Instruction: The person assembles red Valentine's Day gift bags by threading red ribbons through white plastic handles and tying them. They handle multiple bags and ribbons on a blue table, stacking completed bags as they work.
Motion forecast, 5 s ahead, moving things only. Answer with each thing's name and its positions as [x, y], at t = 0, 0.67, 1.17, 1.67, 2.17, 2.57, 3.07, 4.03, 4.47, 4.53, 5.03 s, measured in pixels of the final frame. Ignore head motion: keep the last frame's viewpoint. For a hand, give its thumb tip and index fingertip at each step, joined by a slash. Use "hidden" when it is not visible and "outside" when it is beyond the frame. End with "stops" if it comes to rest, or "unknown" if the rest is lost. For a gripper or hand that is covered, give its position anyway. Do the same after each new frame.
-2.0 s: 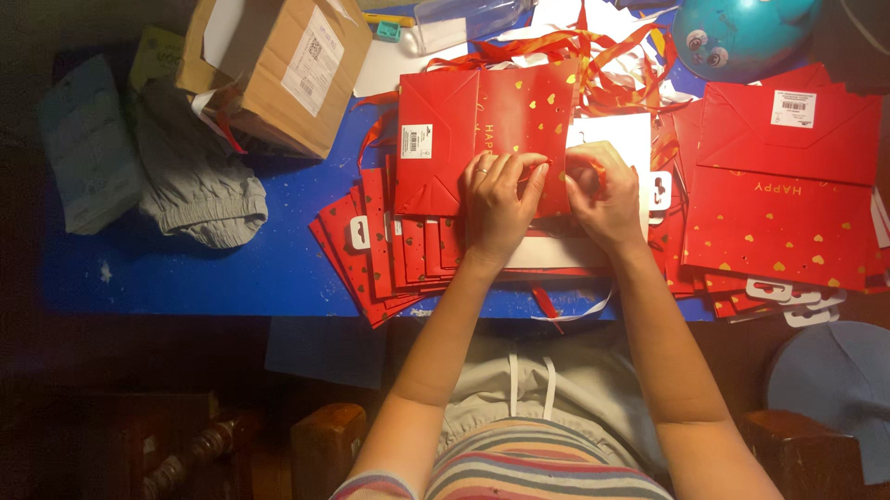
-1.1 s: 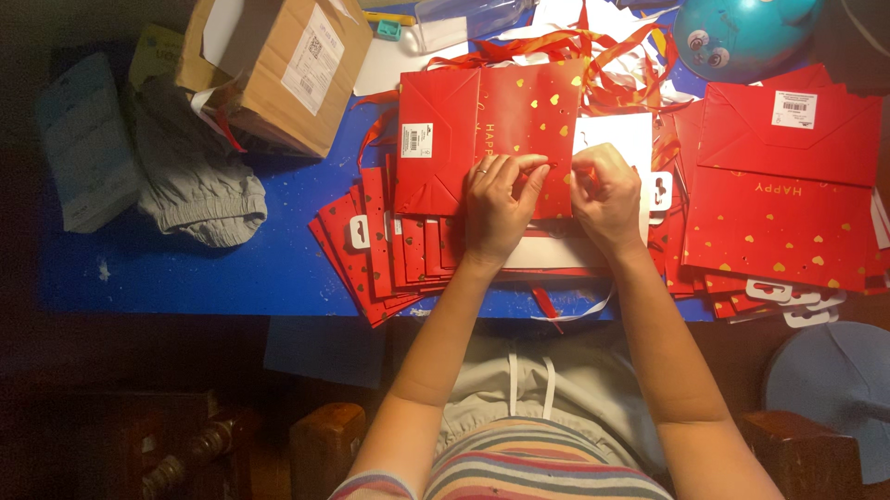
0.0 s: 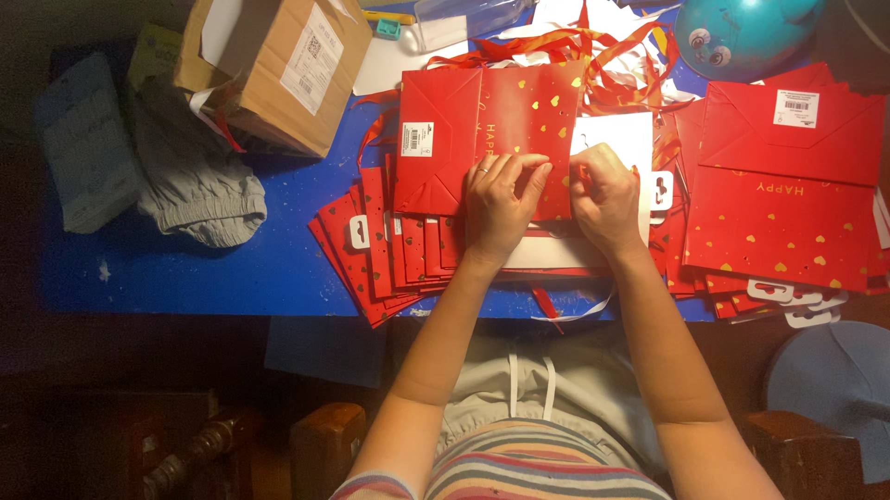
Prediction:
left hand: [549, 167]/[541, 163] [550, 168]/[540, 169] [551, 168]/[539, 168] [551, 170]/[539, 167] [551, 169]/[539, 165] [553, 171]/[542, 169] [551, 171]/[542, 166] [550, 169]/[541, 163] [566, 185]/[549, 145] [562, 182]/[548, 147] [524, 169]/[530, 134]

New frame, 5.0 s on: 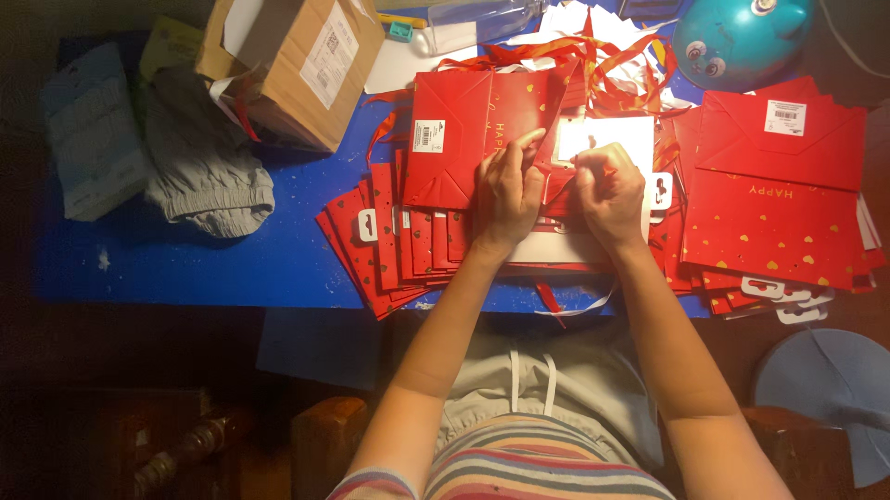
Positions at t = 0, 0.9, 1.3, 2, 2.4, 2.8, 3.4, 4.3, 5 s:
red gift bag with gold hearts: [494, 137] [487, 139] [510, 138] [790, 198] [768, 198] stops
white 'Packed with Love' gift bag: [559, 243] [559, 243] [559, 243] [559, 243] [552, 191] [505, 181] [504, 174] stops
red satin ribbon: [602, 171] [574, 51] hidden hidden hidden hidden hidden hidden hidden
red satin ribbon: hidden hidden hidden hidden [615, 188] [615, 188] [555, 178] [560, 182] [547, 174]
left hand: [532, 166]/[539, 132] [520, 162]/[527, 121] [537, 180]/[548, 144] [668, 245]/[694, 210] [593, 212]/[591, 156] [550, 186]/[545, 161] [570, 159]/[553, 158] [569, 155]/[552, 127] [564, 163]/[549, 166]
right hand: [583, 166]/[580, 164] [588, 74]/[578, 39] [583, 153]/[578, 112] [792, 265]/[842, 255] [773, 266]/[797, 252] [590, 171]/[599, 159] [588, 133]/[575, 124] [568, 157]/[578, 144] [566, 159]/[574, 146]

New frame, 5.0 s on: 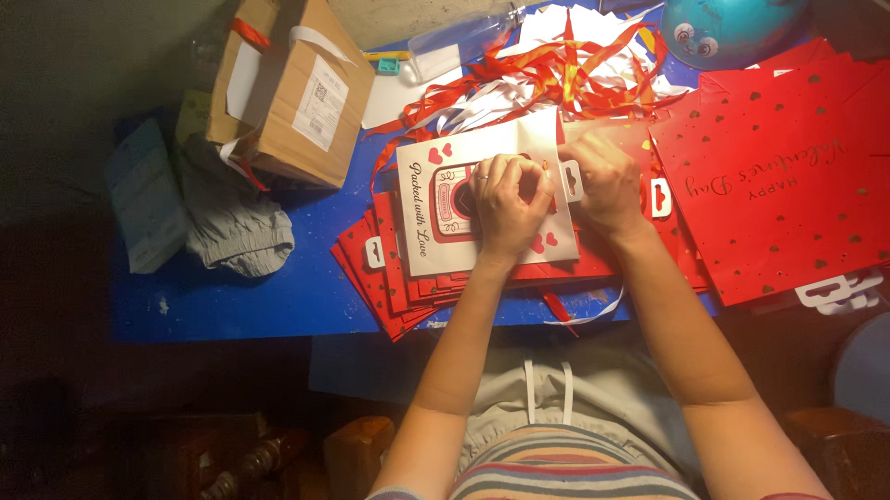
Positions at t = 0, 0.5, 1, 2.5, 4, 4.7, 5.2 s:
red satin ribbon: [535, 185] [527, 191] [544, 201] [544, 209] [544, 212] [544, 213] [530, 182]
left hand: [549, 172]/[536, 177] [540, 176]/[530, 178] [547, 173]/[541, 166] [544, 170]/[541, 167] [552, 171]/[540, 159] [549, 169]/[543, 165] [535, 162]/[529, 161]

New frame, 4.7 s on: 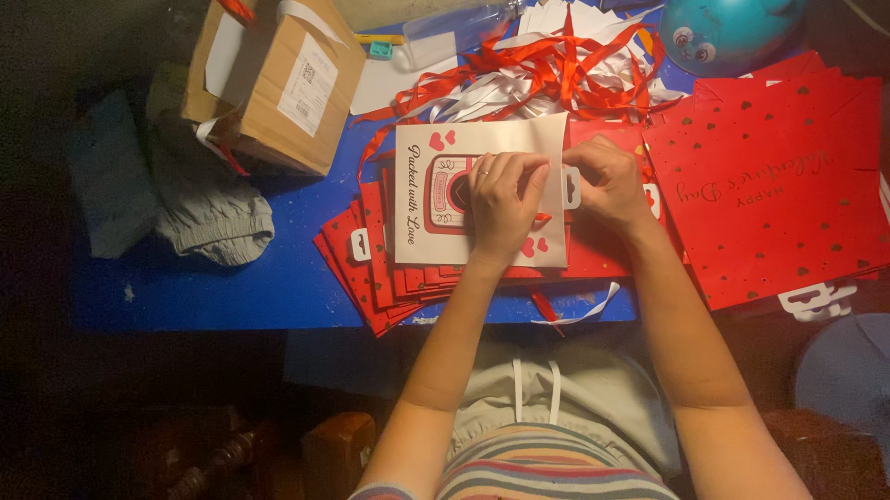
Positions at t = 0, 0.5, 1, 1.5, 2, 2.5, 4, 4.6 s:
white 'Packed with Love' gift bag: [480, 193] [480, 194] [479, 194] [481, 193] [482, 190] [482, 164] stops
red satin ribbon: [537, 212] [525, 180] [530, 201] [518, 185] [489, 138] [477, 133] [491, 135] [490, 135]
left hand: [545, 168]/[539, 163] [531, 160]/[524, 158] [544, 167]/[536, 166] [525, 159]/[519, 156] [553, 230]/[548, 210] [549, 173]/[539, 167] [553, 178]/[545, 171] [541, 171]/[535, 166]
right hand: [560, 173]/[561, 162] [560, 174]/[559, 160] [561, 169]/[559, 159] [553, 180]/[558, 162] [560, 170]/[559, 148] [572, 169]/[561, 148] [572, 159]/[574, 147] [566, 176]/[564, 153]

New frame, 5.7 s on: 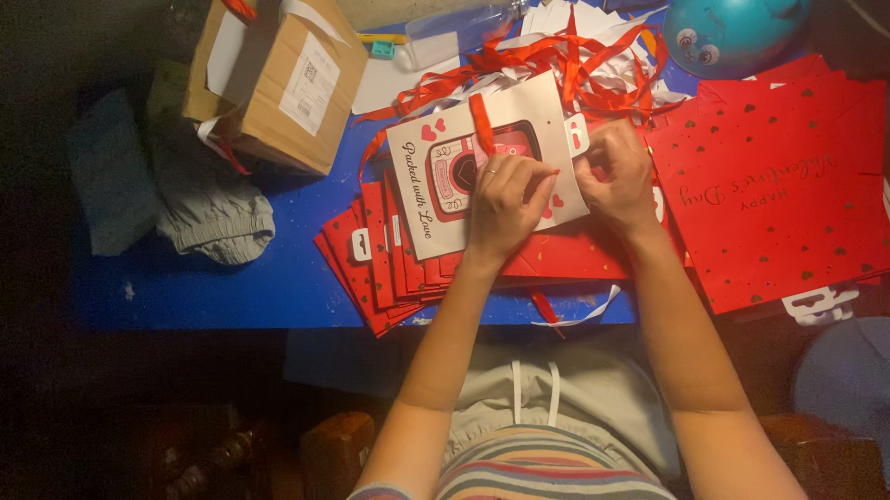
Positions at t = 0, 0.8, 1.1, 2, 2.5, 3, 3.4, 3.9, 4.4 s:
red satin ribbon: [485, 136] [470, 134] [472, 134] [483, 135] [490, 135] [511, 159] [488, 157] [529, 164] [455, 195]
left hand: [551, 179]/[547, 172] [558, 183]/[545, 167] [553, 179]/[547, 169] [551, 179]/[546, 171] [552, 180]/[544, 172] [550, 179]/[544, 173] [548, 176]/[542, 170] [541, 173]/[519, 155] [549, 183]/[547, 170]
right hand: [578, 161]/[580, 144] [574, 179]/[568, 154] [567, 176]/[567, 163] [576, 161]/[580, 142] [571, 168]/[571, 150] [571, 169]/[570, 148] [571, 179]/[567, 146] [568, 172]/[572, 165] [571, 177]/[570, 163]

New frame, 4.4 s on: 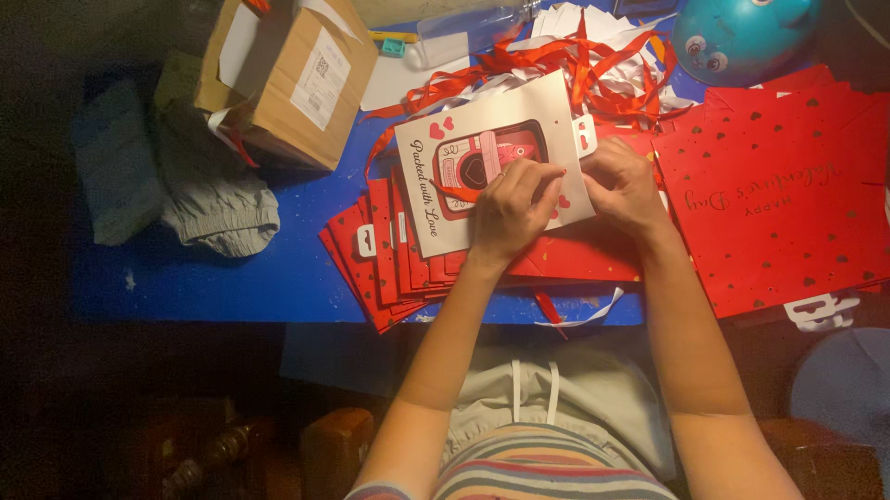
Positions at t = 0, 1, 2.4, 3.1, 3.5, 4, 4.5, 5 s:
white 'Packed with Love' gift bag: [494, 165] [493, 165] [493, 164] [491, 165] [491, 181] stops
red satin ribbon: [463, 193] [467, 200] [559, 173] [559, 174] [555, 192] [558, 202] stops
left hand: [557, 184]/[555, 171] [557, 180]/[551, 171] [560, 181]/[553, 172] [558, 182]/[554, 173] [557, 199]/[552, 191] [562, 206]/[551, 202] stops
right hand: [578, 179]/[578, 165] [577, 181]/[580, 169] [577, 181]/[575, 157] [575, 183]/[577, 162] [584, 204]/[577, 181] [579, 212]/[581, 201] [584, 205]/[589, 187] [588, 203]/[590, 182]

